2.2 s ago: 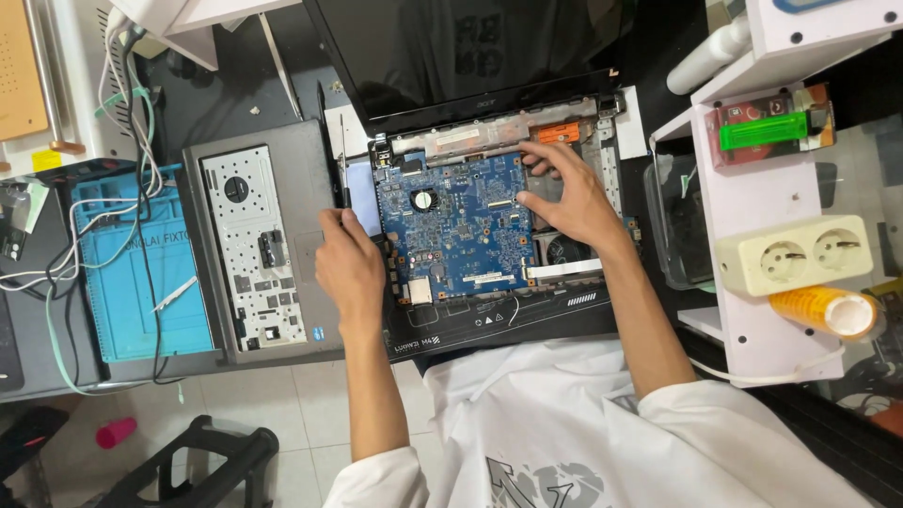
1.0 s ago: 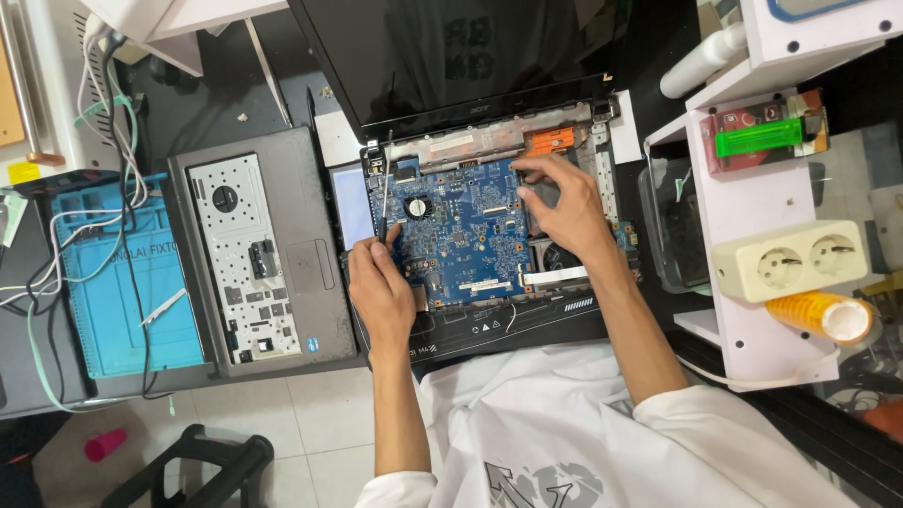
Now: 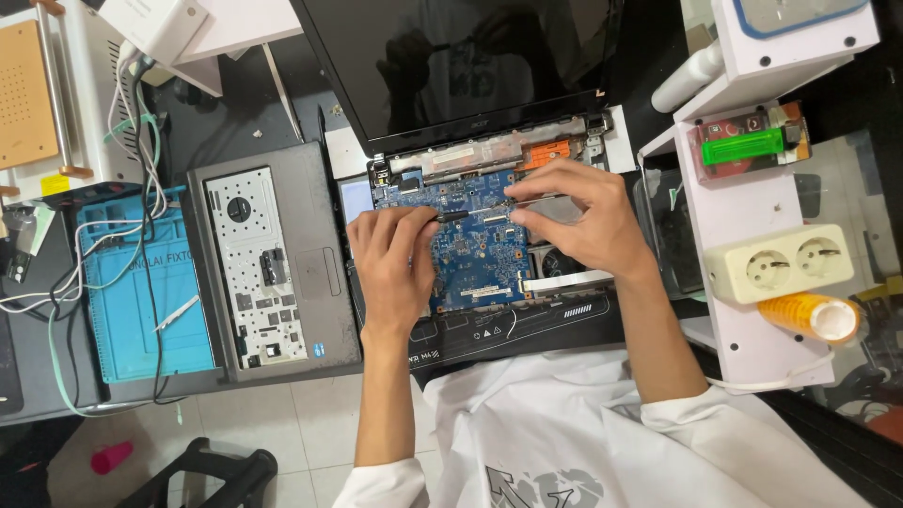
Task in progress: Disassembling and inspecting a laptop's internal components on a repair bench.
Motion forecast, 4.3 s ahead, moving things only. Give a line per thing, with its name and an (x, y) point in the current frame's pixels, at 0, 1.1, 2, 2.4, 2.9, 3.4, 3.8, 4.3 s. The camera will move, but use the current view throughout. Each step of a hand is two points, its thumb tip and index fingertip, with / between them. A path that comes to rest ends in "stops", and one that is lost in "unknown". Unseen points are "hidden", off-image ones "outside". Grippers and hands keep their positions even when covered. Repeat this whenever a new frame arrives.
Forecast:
black-handled precision screwdriver: (463, 214) (462, 220) (471, 222) (472, 228) (470, 234) (473, 231) (468, 230) (465, 232)
left hand: (434, 220)/(432, 213) (431, 229)/(427, 221) (441, 235)/(437, 227) (443, 236)/(437, 231) (440, 239)/(433, 239) (449, 238)/(441, 232) (443, 237)/(437, 230) (440, 240)/(434, 231)
right hand: (516, 217)/(513, 190) (510, 224)/(515, 202) (508, 224)/(511, 204) (512, 224)/(517, 202) (517, 228)/(522, 206) (513, 223)/(515, 209) (511, 212)/(513, 205) (513, 218)/(521, 211)

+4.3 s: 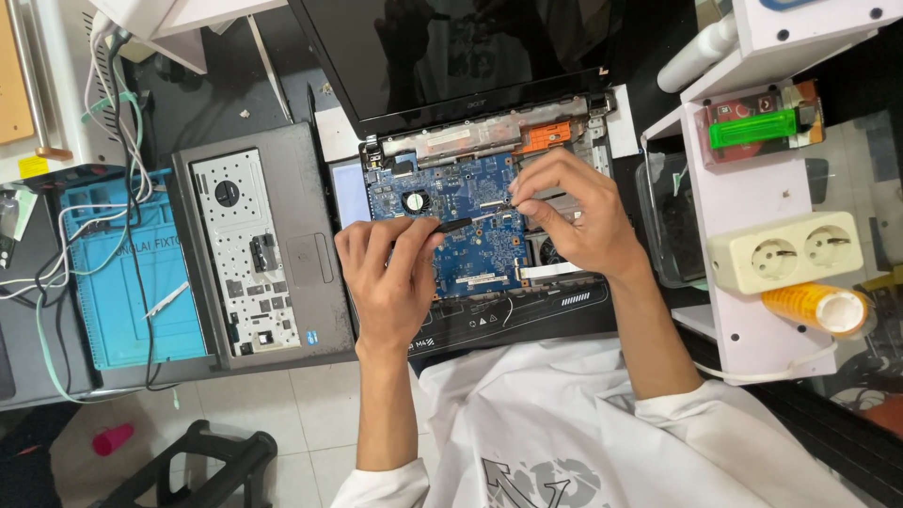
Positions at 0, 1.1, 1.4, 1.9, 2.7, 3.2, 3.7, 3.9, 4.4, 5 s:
black-handled precision screwdriver: (466, 222) (468, 223) (470, 224) (409, 227) (419, 232) (420, 230) (424, 229) (419, 235) (382, 266) (349, 283)
left hand: (439, 230)/(432, 221) (441, 230)/(434, 224) (445, 233)/(438, 222) (382, 234)/(380, 233) (394, 238)/(392, 236) (396, 237)/(393, 228) (403, 232)/(400, 226) (404, 239)/(393, 236) (370, 273)/(362, 269) (341, 295)/(332, 302)
right hand: (516, 206)/(524, 199) (512, 211)/(512, 199) (500, 215)/(501, 205) (517, 191)/(518, 188) (500, 211)/(499, 206) (495, 219)/(496, 214) (494, 223)/(493, 217) (493, 224)/(491, 214) (451, 250)/(446, 228) (426, 298)/(415, 265)

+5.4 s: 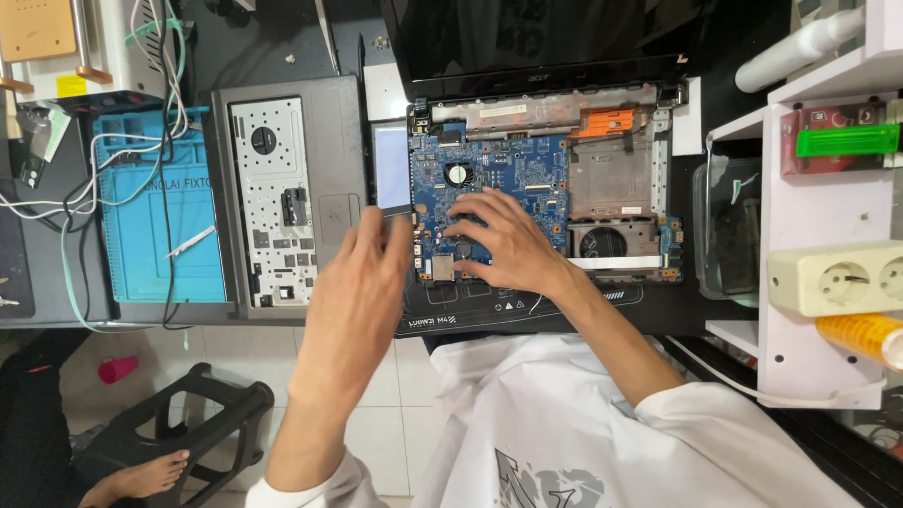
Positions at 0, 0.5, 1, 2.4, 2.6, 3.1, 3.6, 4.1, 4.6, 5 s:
black-handled precision screwdriver: (411, 234) (402, 235) (410, 248) (495, 222) (500, 223) (505, 217) (508, 213) (512, 209) (516, 208) (502, 215)
left hand: (400, 259)/(397, 241) (367, 256)/(377, 232) (398, 257)/(383, 257) (468, 224)/(456, 228) (472, 226)/(460, 232) (482, 228)/(467, 219) (484, 224)/(472, 221) (494, 226)/(479, 218) (498, 225)/(484, 214) (473, 222)/(463, 224)
right hand: (455, 273)/(450, 236) (457, 275)/(451, 239) (461, 256)/(457, 242) (544, 229)/(550, 209) (546, 226)/(555, 208) (554, 222)/(565, 211) (557, 211)/(565, 209) (557, 204)/(560, 194) (557, 204)/(560, 193) (570, 199)/(578, 195)

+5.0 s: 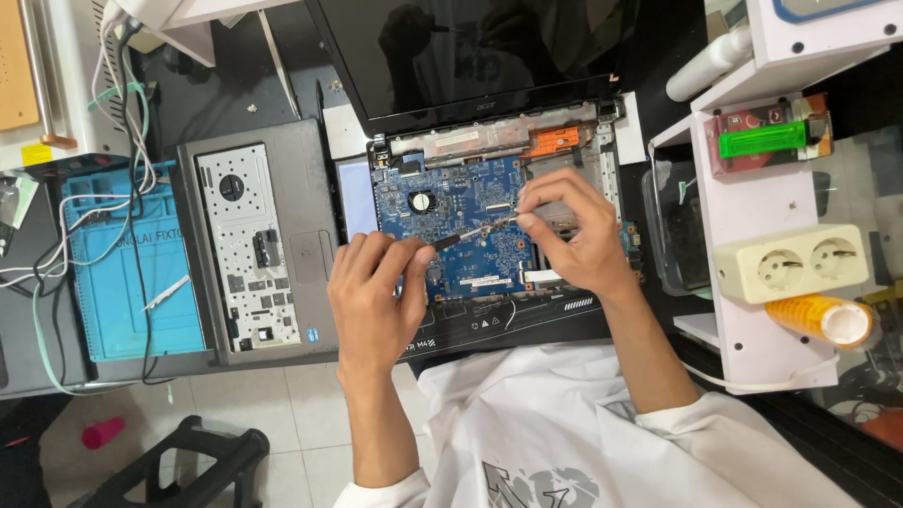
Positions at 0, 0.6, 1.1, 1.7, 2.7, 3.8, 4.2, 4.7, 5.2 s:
black-handled precision screwdriver: (456, 238) (463, 248) (465, 249) (465, 255) (467, 253) (474, 245) (475, 246) (468, 247) (441, 247)
left hand: (430, 247)/(420, 250) (434, 252)/(424, 259) (434, 252)/(422, 265) (435, 253)/(427, 279) (439, 251)/(424, 284) (448, 244)/(426, 275) (448, 247)/(426, 275) (439, 247)/(424, 267) (411, 250)/(403, 250)
right hand: (520, 217)/(526, 212) (506, 232)/(514, 223) (514, 238)/(519, 225) (520, 236)/(526, 225) (513, 237)/(512, 224) (518, 231)/(517, 219) (517, 232)/(523, 223) (559, 218)/(575, 212) (557, 225)/(579, 208)

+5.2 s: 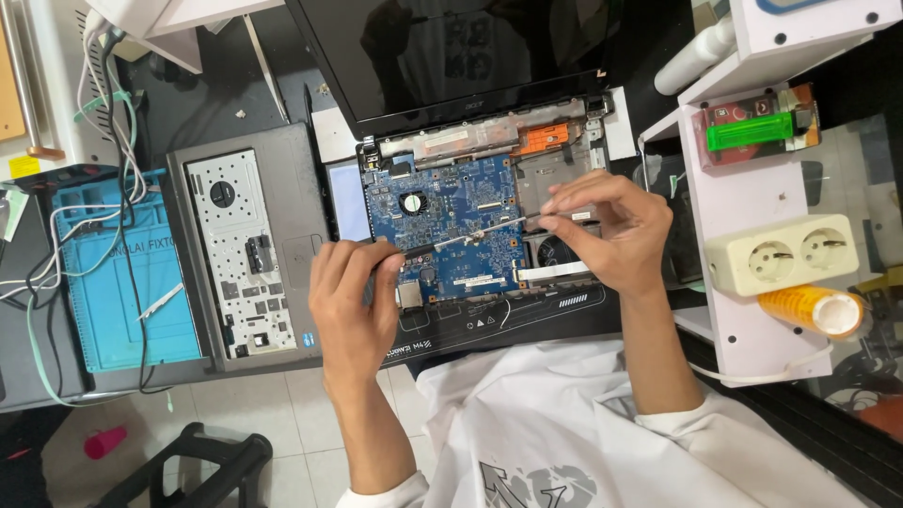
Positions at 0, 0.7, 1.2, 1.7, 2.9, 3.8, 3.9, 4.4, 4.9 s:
black-handled precision screwdriver: (429, 248) (422, 255) (438, 255) (436, 254) (461, 246) (435, 214) (435, 213) (403, 238) (361, 265)
left hand: (398, 252)/(391, 253) (383, 253)/(383, 261) (401, 252)/(399, 264) (399, 249)/(396, 262) (434, 244)/(425, 267) (427, 222)/(424, 220) (414, 227)/(414, 224) (374, 248)/(373, 240) (350, 274)/(337, 268)
right hand: (545, 222)/(566, 205) (544, 216)/(550, 212) (487, 257)/(494, 246) (496, 246)/(496, 232) (506, 237)/(506, 227) (524, 195)/(526, 187) (523, 197)/(521, 187) (490, 213)/(492, 203) (433, 248)/(423, 231)

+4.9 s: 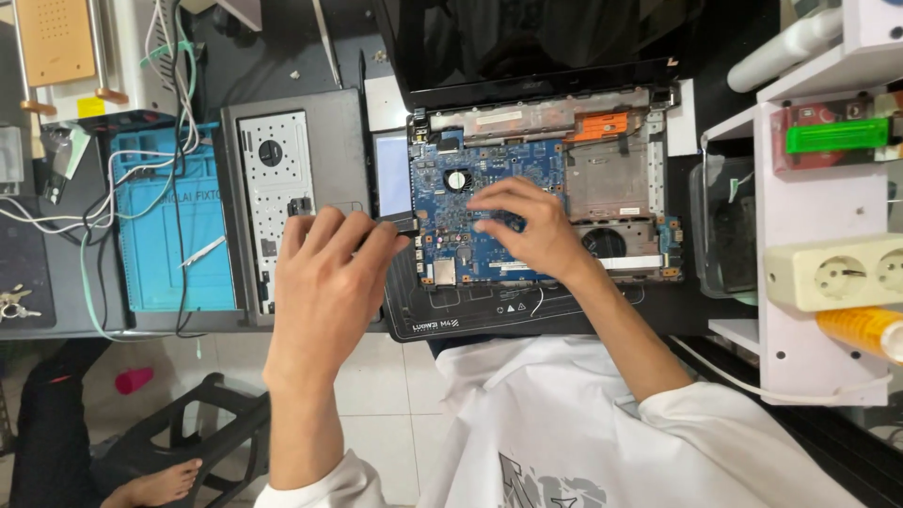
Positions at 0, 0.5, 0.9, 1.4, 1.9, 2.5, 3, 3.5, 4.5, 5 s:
black-handled precision screwdriver: (412, 233) (397, 283) (400, 286) (400, 289) (404, 302) (404, 293) (404, 294) (404, 296) (399, 285) (396, 278)
left hand: (399, 241)/(388, 233) (367, 300)/(376, 289) (373, 301)/(379, 291) (369, 311)/(377, 302) (393, 322)/(372, 302) (401, 319)/(374, 303) (384, 328)/(393, 304) (385, 318)/(372, 312) (378, 329)/(385, 307) (364, 308)/(371, 287)
right hand: (478, 227)/(470, 209) (450, 280)/(446, 254) stops

